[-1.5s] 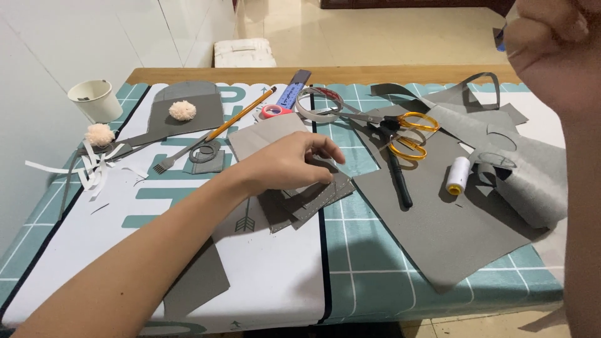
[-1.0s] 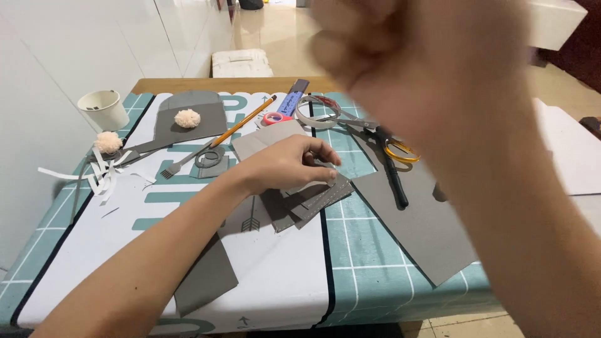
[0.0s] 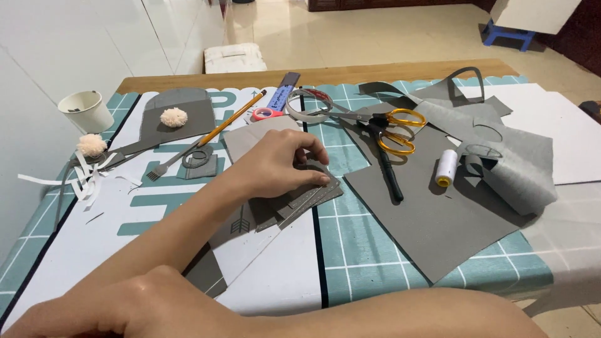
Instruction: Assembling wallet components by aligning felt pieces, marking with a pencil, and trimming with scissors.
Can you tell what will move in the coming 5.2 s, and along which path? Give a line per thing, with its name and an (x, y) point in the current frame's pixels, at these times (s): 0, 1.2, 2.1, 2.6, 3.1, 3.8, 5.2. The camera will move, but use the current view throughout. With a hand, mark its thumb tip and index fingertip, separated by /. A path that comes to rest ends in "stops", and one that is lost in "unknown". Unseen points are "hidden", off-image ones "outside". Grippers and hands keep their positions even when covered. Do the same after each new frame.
gold-handled scissors: (377, 125) (377, 125) (377, 125) (377, 125) (377, 125) (368, 127) (369, 173)
stitched grey felt wallet: (296, 197) (298, 196) (302, 199) (275, 209) (267, 192) stops
needle with white thread: (258, 255) (265, 258) (264, 256) (304, 172) (334, 108) (290, 144) (271, 157)
left hand: (330, 181)/(324, 168) (329, 179)/(330, 170) (328, 173)/(325, 173) (297, 187)/(330, 173) (302, 118)/(308, 162) (279, 92)/(306, 122) (257, 75)/(286, 97)
right hand: outside outside (145, 285)/(134, 300) (279, 177)/(277, 204) (382, 80)/(377, 87) (378, 122)/(378, 100) (397, 173)/(362, 166)

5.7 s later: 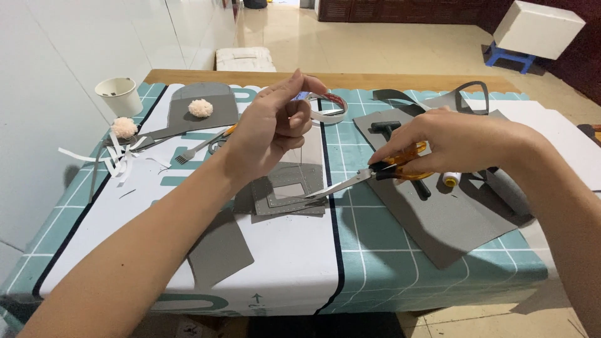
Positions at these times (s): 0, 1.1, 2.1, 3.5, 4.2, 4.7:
gold-handled scissors: (380, 171) (387, 150) (402, 150) stops
needle with white thread: (302, 148) (295, 134) (300, 141) (352, 131) (347, 126) (347, 138)
left hand: (301, 72)/(324, 94) (294, 64)/(315, 85) (282, 72)/(301, 89) (350, 122)/(348, 117) (344, 114)/(345, 113) (346, 138)/(348, 137)
right hand: (407, 165)/(372, 164) (409, 148)/(384, 138) (305, 159)/(308, 160) (355, 141)/(359, 153) (351, 134)/(335, 140) (349, 136)/(349, 159)

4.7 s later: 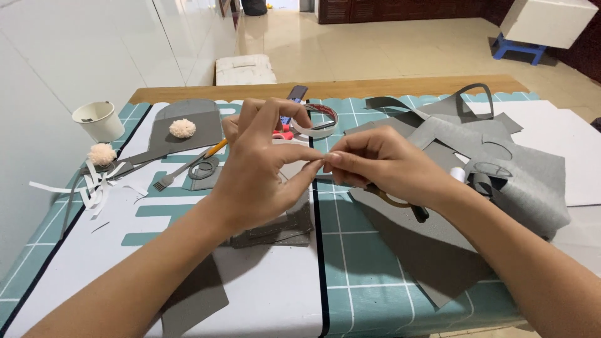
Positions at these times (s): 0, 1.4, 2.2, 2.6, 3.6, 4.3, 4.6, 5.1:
needle with white thread: (325, 160) (326, 142) (329, 146) (327, 148) (329, 141) (323, 137) (329, 141) (340, 176)
left hand: (324, 160)/(326, 159) (323, 144)/(327, 160) (324, 147)/(325, 151) (318, 143)/(321, 155) (319, 137)/(319, 143) (309, 125)/(309, 122) (313, 156)/(326, 140) (338, 180)/(348, 189)
right hand: (326, 158)/(330, 181) (336, 138)/(331, 149) (339, 136)/(332, 151) (338, 137)/(332, 152) (345, 127)/(322, 153) (334, 145)/(317, 151) (338, 141)/(320, 141) (336, 142)/(321, 142)

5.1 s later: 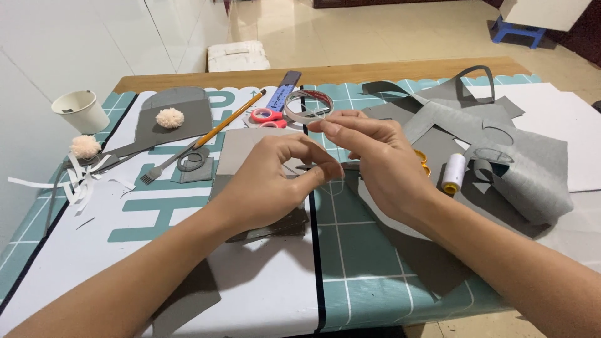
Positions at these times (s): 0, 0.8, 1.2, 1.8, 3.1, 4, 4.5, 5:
needle with white thread: (333, 164) (325, 151) (328, 168) (330, 167) (340, 171) (332, 167) stops
left hand: (331, 168)/(342, 178) (316, 138)/(307, 148) (327, 154)/(340, 156) (321, 166)/(328, 175) (334, 187)/(331, 201) (317, 136)/(321, 103) (308, 136)/(307, 140) (310, 131)/(305, 119)
right hand: (328, 128)/(312, 129) (328, 131)/(317, 125) (322, 134)/(308, 128) (326, 133)/(311, 136) (339, 116)/(324, 116) (323, 133)/(310, 138) (317, 146)/(303, 148) (322, 137)/(317, 147)

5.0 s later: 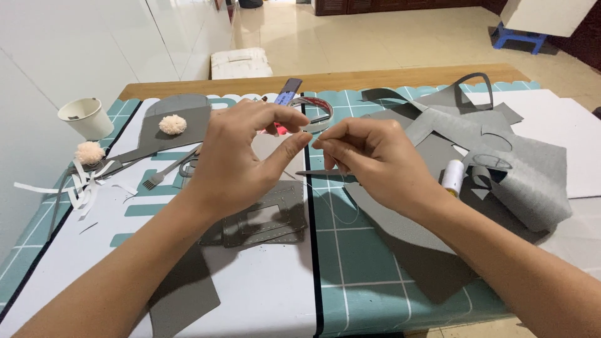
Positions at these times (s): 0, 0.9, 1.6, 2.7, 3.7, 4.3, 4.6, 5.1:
needle with white thread: (331, 174) (323, 159) (321, 160) (320, 162) (325, 167) stops
left hand: (310, 138)/(305, 127) (308, 133)/(299, 142) (308, 132)/(304, 138) (311, 133)/(307, 145) (313, 144)/(324, 135) (302, 143)/(300, 146) (305, 140)/(308, 146) (308, 142)/(307, 136)
right hand: (322, 144)/(317, 154) (328, 134)/(310, 129) (317, 145)/(309, 144) (318, 148)/(303, 146) (321, 142)/(308, 148) (316, 147)/(314, 153) (318, 144)/(309, 145) (323, 148)/(316, 151)

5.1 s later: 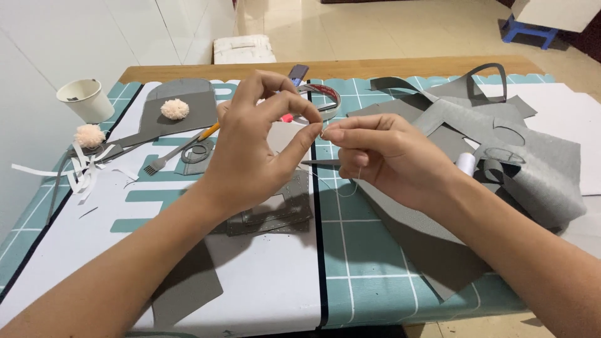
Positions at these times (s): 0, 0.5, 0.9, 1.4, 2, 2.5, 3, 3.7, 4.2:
needle with white thread: (332, 155) (333, 151) (331, 152) (322, 144) (319, 144) (318, 142) (343, 152) stops
left hand: (318, 128)/(317, 123) (324, 134)/(332, 127) (315, 122)/(315, 124) (310, 114)/(311, 113) (305, 110)/(307, 108) (305, 106)/(307, 106) (346, 158)/(340, 131) (344, 171)/(341, 185) (343, 178)/(347, 188)
right hand: (333, 136)/(325, 139) (334, 128)/(320, 128) (334, 132)/(317, 132) (327, 137)/(315, 138) (325, 142)/(316, 143) (325, 144)/(316, 145) (341, 117)/(334, 115) (340, 121)/(335, 116) (344, 117)/(339, 110)

